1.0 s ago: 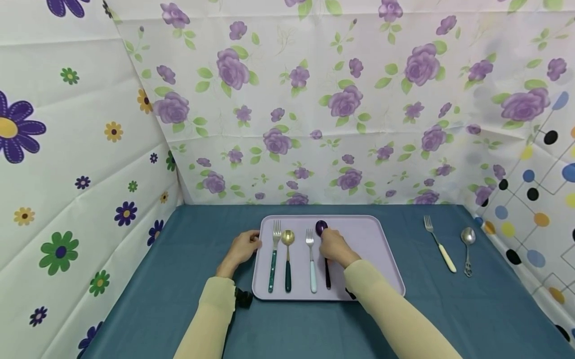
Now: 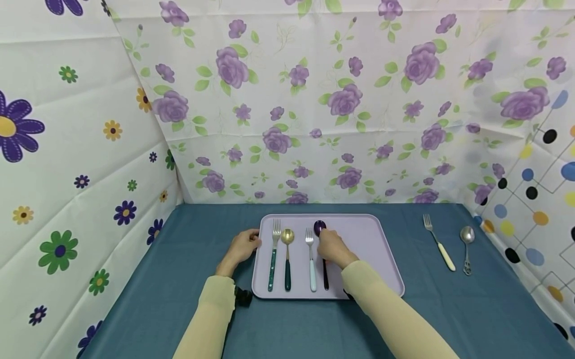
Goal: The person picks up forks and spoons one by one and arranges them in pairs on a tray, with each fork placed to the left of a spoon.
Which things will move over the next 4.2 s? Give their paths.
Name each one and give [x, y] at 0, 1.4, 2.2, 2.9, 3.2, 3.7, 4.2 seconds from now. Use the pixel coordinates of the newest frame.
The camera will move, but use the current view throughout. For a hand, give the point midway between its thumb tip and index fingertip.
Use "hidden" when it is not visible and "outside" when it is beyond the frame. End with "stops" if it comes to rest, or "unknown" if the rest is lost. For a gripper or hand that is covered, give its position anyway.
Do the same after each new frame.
right hand: [318, 246] [325, 232] [335, 227] [351, 221] [361, 218] [374, 215] [393, 215]

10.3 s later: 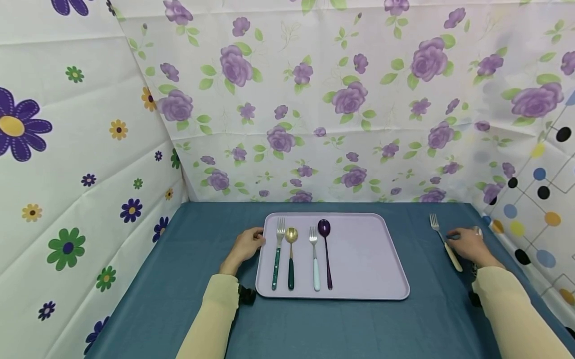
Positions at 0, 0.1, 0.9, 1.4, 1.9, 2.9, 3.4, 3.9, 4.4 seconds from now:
cream-handled fork: [446, 243] [446, 243] [446, 244] [445, 243] [437, 240] [409, 236] [393, 235] [384, 237] [370, 242]

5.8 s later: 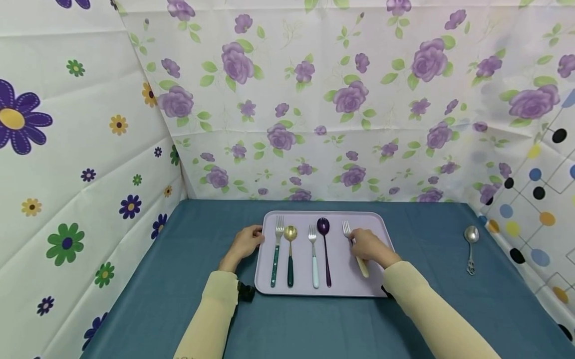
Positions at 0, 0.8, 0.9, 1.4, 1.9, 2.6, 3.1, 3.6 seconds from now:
right hand: [348, 242] [347, 250] [347, 250] [347, 250] [349, 241] [366, 232] [377, 228] [391, 227]

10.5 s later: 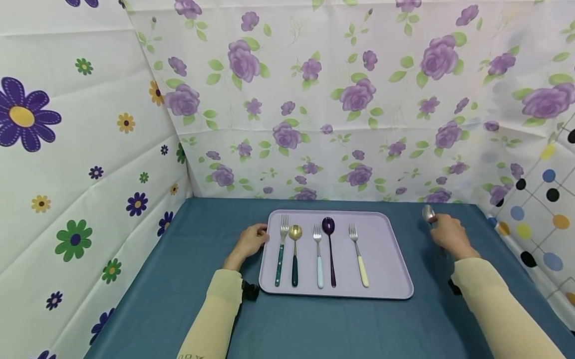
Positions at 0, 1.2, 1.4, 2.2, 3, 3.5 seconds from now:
ornate silver spoon: [438, 230] [410, 229] [407, 228] [389, 234] [381, 241] [376, 247]
right hand: [427, 224] [399, 222] [396, 222] [380, 227] [372, 234] [367, 239]

